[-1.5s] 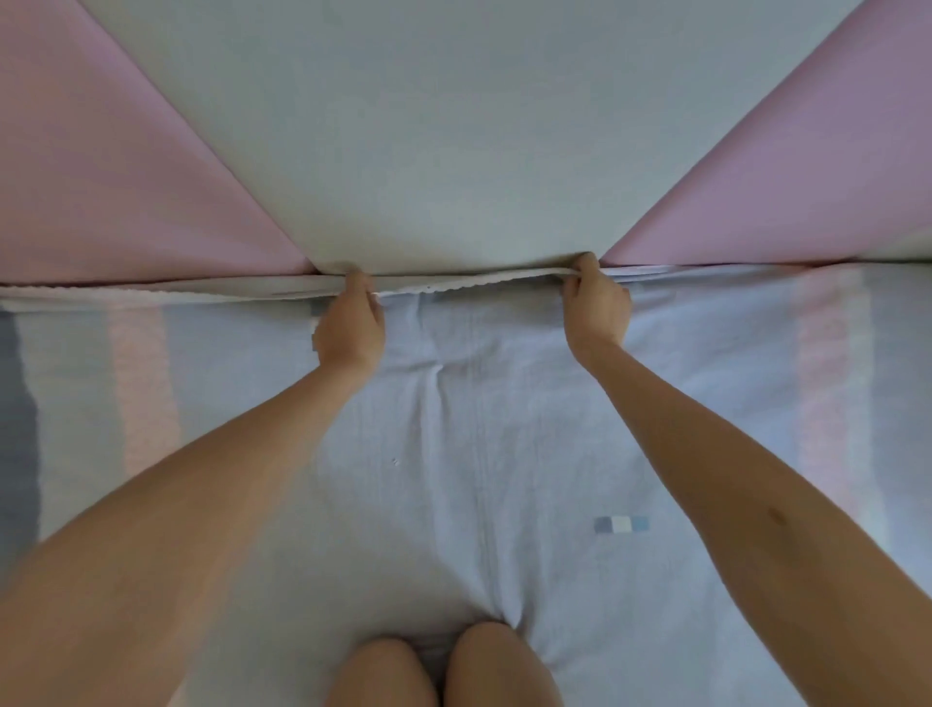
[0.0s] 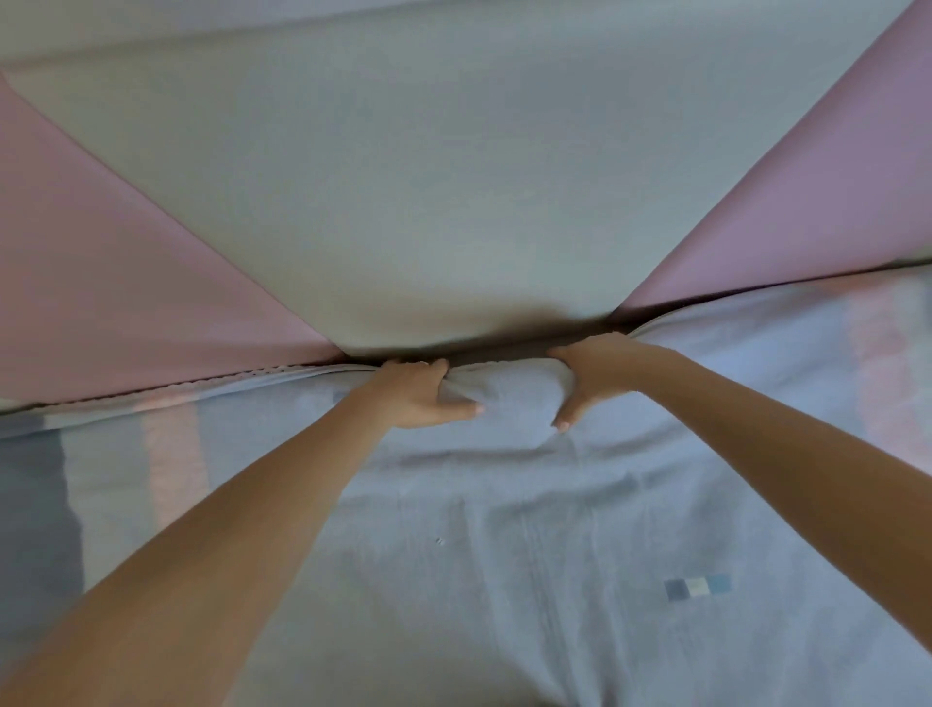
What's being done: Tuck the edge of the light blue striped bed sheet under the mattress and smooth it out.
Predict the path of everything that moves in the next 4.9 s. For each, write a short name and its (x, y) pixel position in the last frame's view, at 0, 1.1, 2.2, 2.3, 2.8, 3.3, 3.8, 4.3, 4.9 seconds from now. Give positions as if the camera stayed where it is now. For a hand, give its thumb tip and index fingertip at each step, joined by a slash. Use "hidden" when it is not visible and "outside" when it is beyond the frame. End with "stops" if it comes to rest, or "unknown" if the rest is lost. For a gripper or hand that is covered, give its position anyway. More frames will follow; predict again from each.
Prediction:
light blue striped bed sheet: (488, 510) (504, 544) (427, 549) (423, 547) (361, 590) (320, 619) (328, 618) (440, 558) (494, 528)
left hand: (480, 404)/(438, 384) (426, 409)/(428, 444) (386, 404)/(389, 406) (391, 418)/(394, 418) (370, 446)/(372, 424) (287, 417)/(270, 431) (356, 423)/(356, 405) (348, 479)/(357, 445) (382, 412)/(347, 396)
right hand: (552, 429)/(542, 366) (601, 345)/(618, 335) (507, 412)/(512, 424) (502, 412)/(503, 426) (367, 449)/(397, 470) (382, 445)/(398, 476) (390, 443)/(409, 452) (424, 456)/(428, 405) (631, 415)/(609, 322)

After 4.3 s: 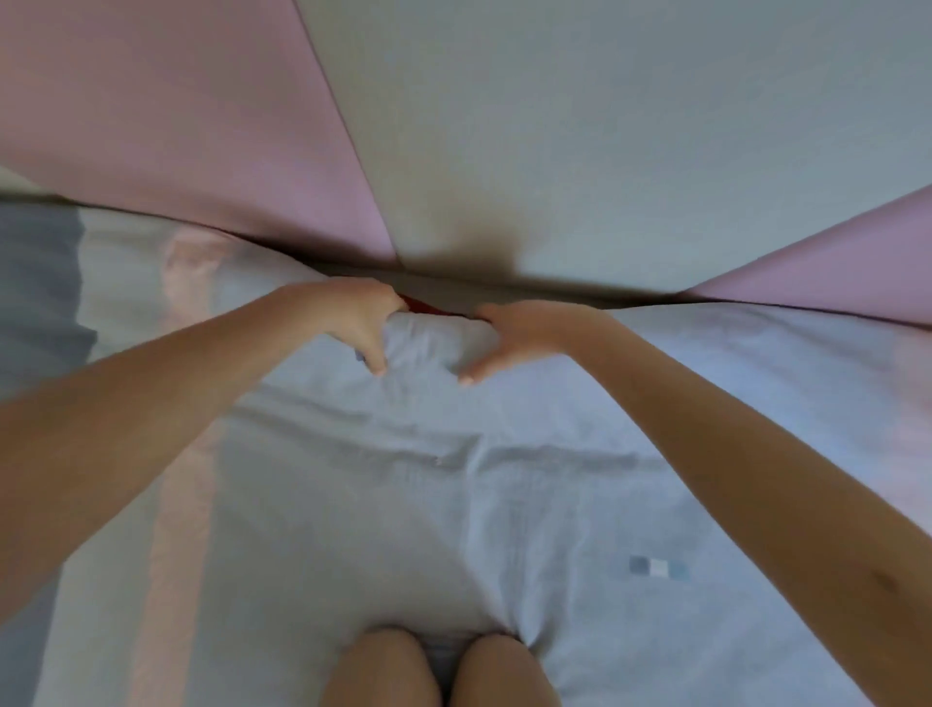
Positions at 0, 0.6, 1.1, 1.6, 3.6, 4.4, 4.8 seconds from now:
light blue striped bed sheet: (444, 474) (497, 461) (500, 456) (597, 489) (590, 494) (136, 504) outside
left hand: (375, 375)/(390, 345) (424, 320)/(388, 293) (428, 288)/(381, 282) (551, 407)/(516, 286) (550, 403)/(505, 287) (35, 509)/(29, 476) outside
right hand: (460, 376)/(470, 327) (669, 400)/(673, 302) (675, 393)/(676, 312) (785, 360)/(769, 316) (703, 316)/(759, 317) (47, 472)/(29, 437) outside

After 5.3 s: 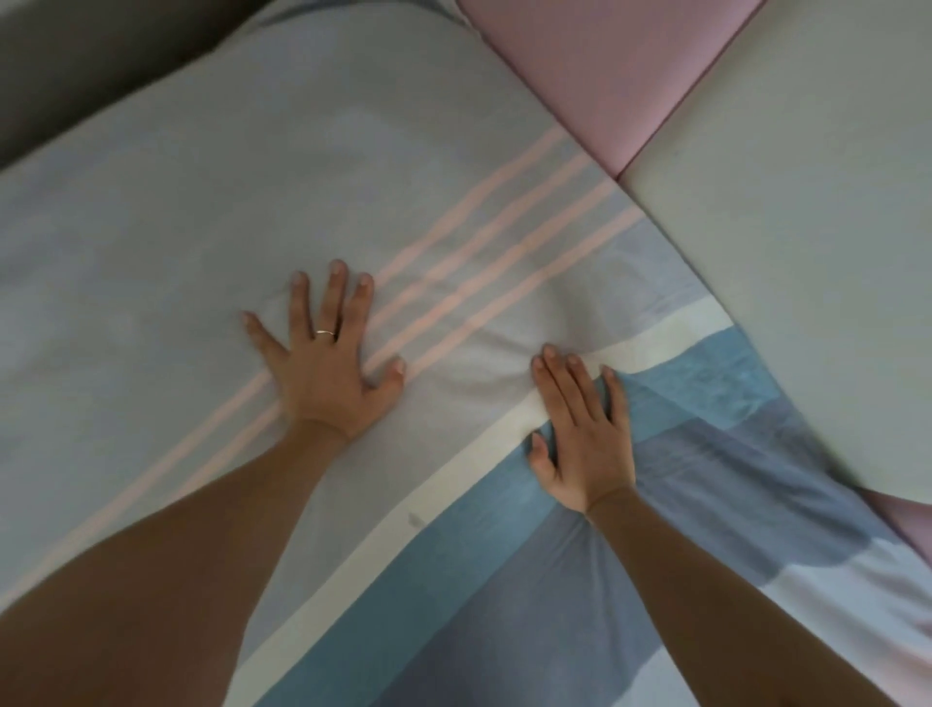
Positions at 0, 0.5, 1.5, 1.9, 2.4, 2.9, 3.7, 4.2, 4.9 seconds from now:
light blue striped bed sheet: (430, 423) (413, 367) (388, 344) (402, 369) (415, 464) (578, 611) (688, 608) (686, 690) outside
left hand: (394, 361)/(360, 281) (396, 372)/(362, 292) (395, 372)/(364, 295) (393, 368)/(362, 299) (377, 351)/(354, 288) (536, 547)/(528, 483) (805, 591)/(824, 574) (861, 596)/(844, 588) (906, 561)/(869, 557)
right hand: (535, 430)/(544, 358) (387, 139)/(372, 65) outside (378, 237)/(341, 205) (378, 468)/(332, 407) outside (807, 612)/(865, 526) outside/(882, 703) outside/(903, 679)

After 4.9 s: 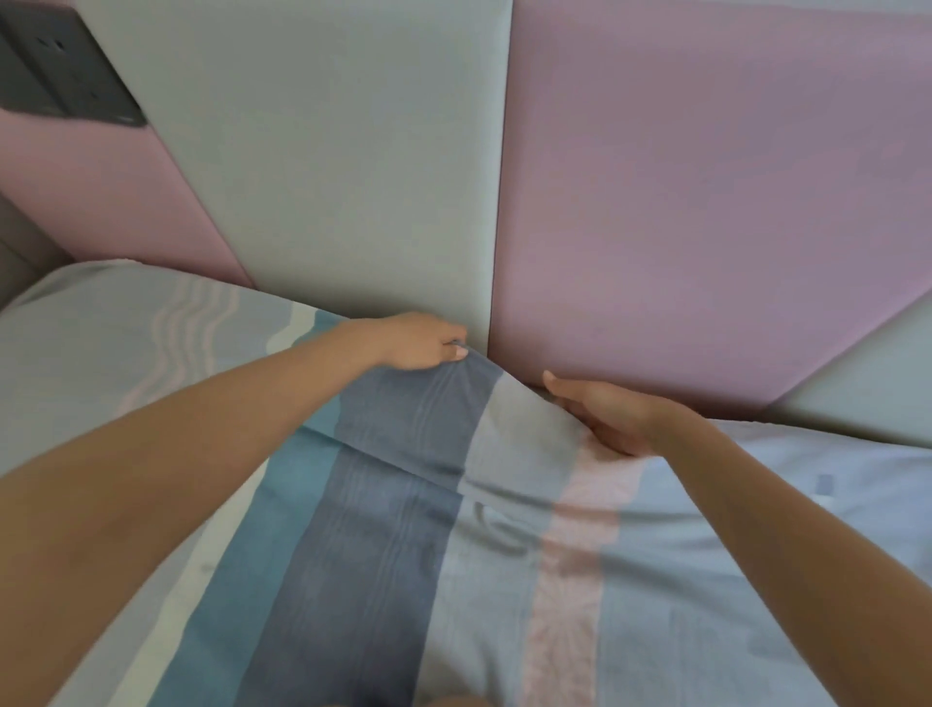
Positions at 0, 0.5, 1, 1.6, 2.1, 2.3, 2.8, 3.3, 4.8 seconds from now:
light blue striped bed sheet: (422, 525) (431, 525) (371, 531) (329, 548) (323, 536) (317, 538) (371, 543) (427, 507) (414, 494)
left hand: (463, 347)/(448, 358) (435, 389)/(419, 412) (428, 402)/(399, 394) (348, 397)/(349, 392) (344, 350)/(335, 359) (337, 380)/(314, 378) (346, 477)/(383, 414) (374, 396)/(380, 392) (366, 392)/(351, 348)
right hand: (539, 377)/(519, 409) (511, 415)/(525, 429) (429, 396)/(417, 420) (410, 401)/(442, 445) (439, 395)/(436, 431) (434, 404)/(437, 433) (422, 406)/(439, 408) (426, 426)/(435, 375) (513, 439)/(515, 393)

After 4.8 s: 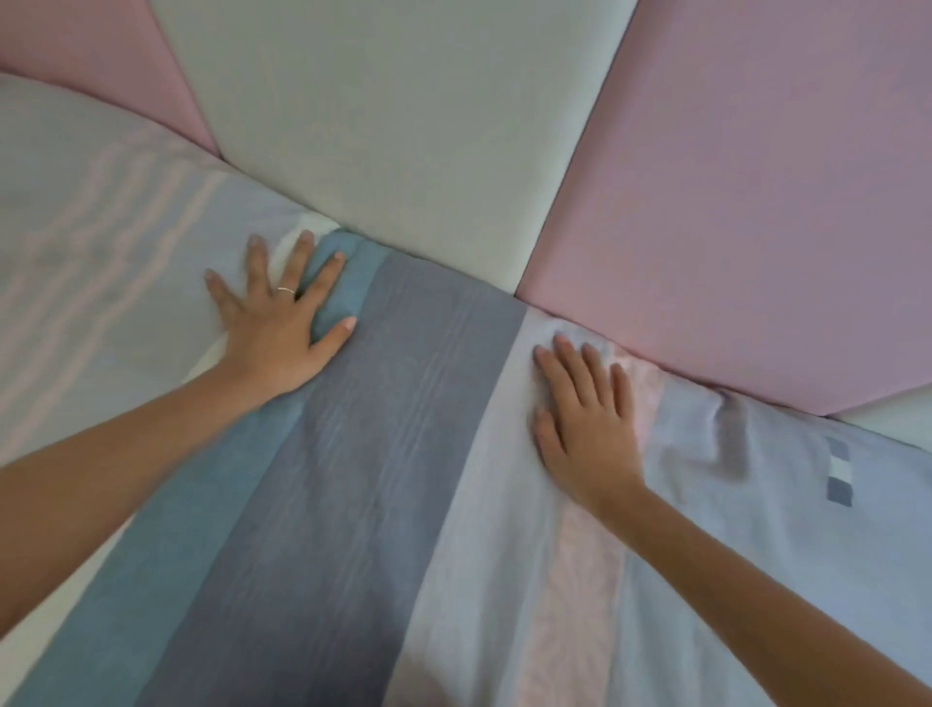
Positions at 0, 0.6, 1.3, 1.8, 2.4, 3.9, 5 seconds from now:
light blue striped bed sheet: (400, 452) (76, 346) (31, 285) (42, 313) outside outside outside
left hand: (355, 316)/(340, 257) outside outside outside outside (9, 69)/outside outside
right hand: (536, 405)/(544, 349) (168, 256)/(155, 213) outside outside/(15, 139) (124, 205)/(185, 155) (51, 223)/(107, 163) (45, 125)/(55, 150)

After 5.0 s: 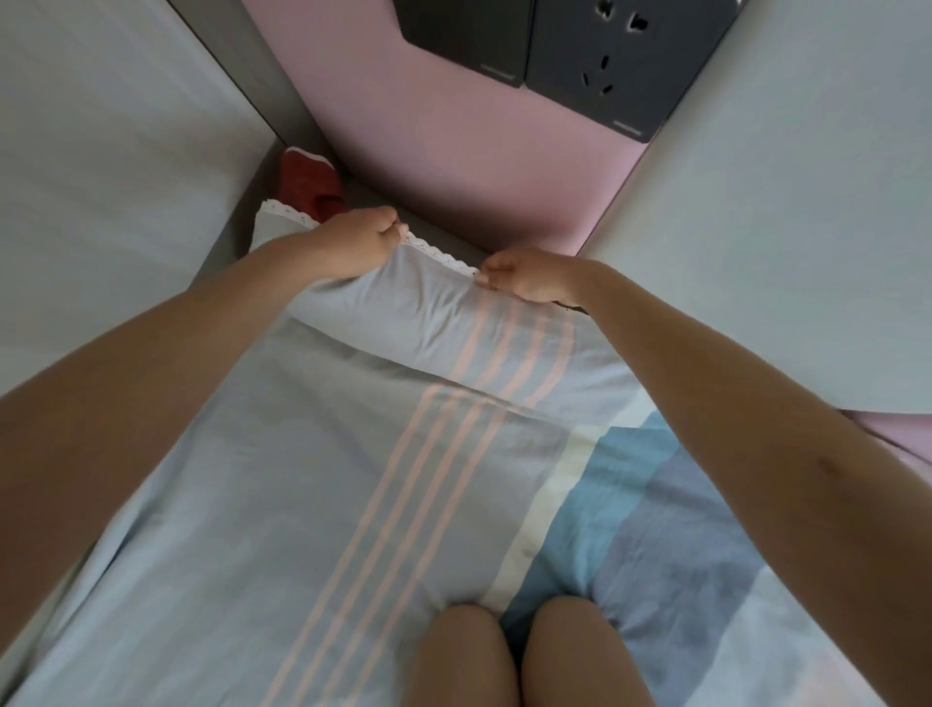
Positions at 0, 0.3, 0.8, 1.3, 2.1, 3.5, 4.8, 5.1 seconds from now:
light blue striped bed sheet: (422, 474) (405, 469) (382, 462) (372, 450) (386, 443) (363, 449) (253, 600) (202, 656)
left hand: (402, 222)/(387, 240) (427, 252)/(400, 257) (311, 203)/(311, 188) (329, 166)/(316, 177) (339, 301)/(425, 276) (312, 465)/(221, 465) (219, 540)/(167, 509) (77, 683)/(11, 662)
right hand: (473, 276)/(479, 295) (403, 280)/(420, 270) (392, 327)/(425, 263) (394, 329)/(427, 266) (403, 321)/(421, 291) (361, 361)/(301, 326) (164, 492)/(120, 481) (164, 506)/(115, 479)

